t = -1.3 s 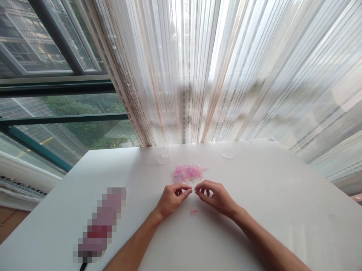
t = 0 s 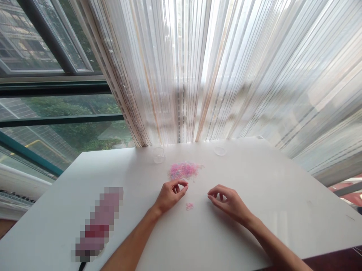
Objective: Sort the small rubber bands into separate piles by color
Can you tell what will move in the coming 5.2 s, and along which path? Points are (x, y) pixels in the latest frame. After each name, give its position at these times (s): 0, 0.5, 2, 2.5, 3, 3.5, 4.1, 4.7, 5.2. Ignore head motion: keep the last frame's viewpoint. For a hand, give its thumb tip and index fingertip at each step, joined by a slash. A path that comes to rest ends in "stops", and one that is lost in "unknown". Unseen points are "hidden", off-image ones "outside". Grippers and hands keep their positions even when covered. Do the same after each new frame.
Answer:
light blue rubber band: hidden hidden hidden hidden (202, 172) (196, 179) (190, 186) stops
right hand: (210, 196)/(209, 198) (215, 205)/(212, 205) (209, 175)/(207, 176) (202, 168)/(202, 169) (204, 172)/(204, 174) (198, 178)/(198, 181) (192, 185)/(193, 188) (191, 185)/(193, 188) (190, 187)/(190, 192)

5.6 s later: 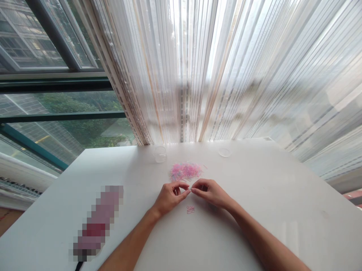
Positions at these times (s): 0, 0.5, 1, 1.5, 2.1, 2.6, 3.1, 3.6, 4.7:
light blue rubber band: (191, 190) (190, 190) (190, 189) (191, 191) (193, 191) (213, 204) (211, 204) hidden hidden
left hand: (190, 191)/(189, 189) (189, 191)/(190, 191) (188, 189)/(189, 191) (189, 190)/(189, 193) (192, 193)/(193, 194) (211, 205)/(214, 206) (208, 204)/(212, 204) (198, 194)/(201, 194) (174, 171)/(173, 170)
right hand: (192, 190)/(191, 193) (192, 190)/(192, 192) (193, 190)/(193, 194) (194, 192)/(194, 196) (209, 171)/(206, 172) (210, 170)/(206, 170) (209, 170)/(205, 170) (209, 171)/(204, 171) (203, 173)/(200, 174)

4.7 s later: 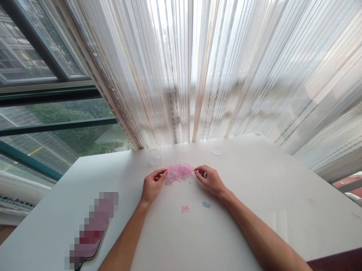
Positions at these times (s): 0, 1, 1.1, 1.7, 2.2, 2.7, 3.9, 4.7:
purple rubber band: hidden (186, 183) (186, 183) (185, 183) (186, 183) (187, 188) (184, 194) (181, 215)
left hand: (168, 172)/(168, 171) (185, 186)/(185, 185) (185, 186)/(185, 184) (184, 184)/(183, 184) (183, 183)/(183, 184) (183, 191)/(186, 190) (181, 198)/(183, 195) (176, 219)/(179, 213)
right hand: (196, 172)/(194, 173) (187, 184)/(187, 185) (188, 184)/(187, 185) (188, 184)/(188, 186) (189, 183)/(188, 186) (191, 190)/(189, 192) (197, 178)/(193, 179) (196, 178)/(193, 179)

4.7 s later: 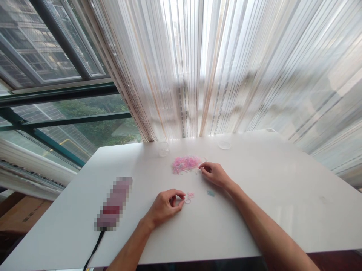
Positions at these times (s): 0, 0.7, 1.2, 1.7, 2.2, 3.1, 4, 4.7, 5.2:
purple rubber band: (187, 200) (176, 196) (176, 193) (177, 193) (174, 196) stops
light blue rubber band: hidden hidden hidden hidden hidden (180, 171) (188, 177) (190, 177) (200, 173)
left hand: (182, 203)/(185, 198) (175, 196)/(176, 199) (170, 172)/(171, 173) (175, 196)/(179, 194) (174, 188)/(177, 185) (177, 172)/(180, 171) (187, 177)/(187, 178) (186, 178)/(186, 177) (177, 173)/(179, 173)
right hand: (202, 169)/(199, 170) (202, 169)/(199, 171) (202, 169)/(199, 170) (202, 168)/(200, 170) (202, 167)/(199, 169) (199, 168)/(198, 170) (192, 177)/(190, 175) (194, 177)/(193, 180) (202, 174)/(202, 177)

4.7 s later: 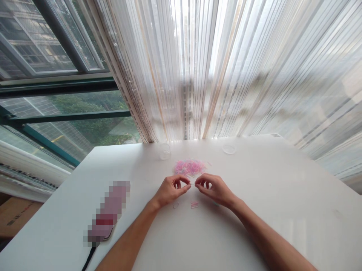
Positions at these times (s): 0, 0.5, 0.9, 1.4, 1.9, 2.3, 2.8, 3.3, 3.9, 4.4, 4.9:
light blue rubber band: (193, 184) (205, 181) (218, 202) (217, 203) hidden hidden hidden hidden hidden hidden hidden
light blue rubber band: hidden hidden hidden hidden hidden (178, 175) (187, 179) (191, 185) stops
left hand: (190, 185)/(189, 184) (179, 178)/(181, 178) (176, 176)/(178, 176) (177, 179)/(178, 176) (176, 177)/(178, 176) (176, 177)/(178, 176) (184, 183)/(186, 183) (189, 188)/(190, 187) (189, 187)/(191, 185) stops
right hand: (198, 185)/(197, 187) (207, 182)/(207, 184) (222, 199)/(220, 201) (221, 202)/(218, 204) (220, 188)/(219, 192) (196, 172)/(196, 175) (193, 185)/(190, 179) (193, 186)/(193, 188) stops

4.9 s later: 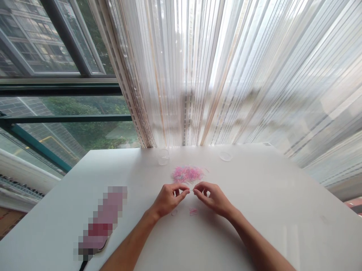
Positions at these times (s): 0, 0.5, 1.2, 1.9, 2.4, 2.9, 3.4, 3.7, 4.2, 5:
light blue rubber band: (192, 190) (191, 192) (189, 193) (218, 201) (219, 209) hidden hidden hidden hidden hidden
pale translucent rubber band: hidden hidden hidden hidden hidden hidden hidden hidden (180, 178) (193, 190)
left hand: (189, 191)/(191, 190) (189, 191)/(191, 192) (187, 189)/(188, 194) (179, 184)/(180, 186) (178, 182)/(179, 184) (174, 179)/(176, 179) (179, 185)/(178, 182) (176, 181)/(177, 180) (180, 179)/(180, 179) (191, 192)/(192, 189)
right hand: (194, 191)/(193, 194) (194, 192)/(192, 195) (194, 194)/(191, 195) (221, 202)/(219, 206) (224, 211)/(220, 212) (209, 178)/(204, 178) (205, 177)/(200, 177) (204, 178)/(200, 177) (203, 179)/(199, 181) (195, 190)/(194, 192)

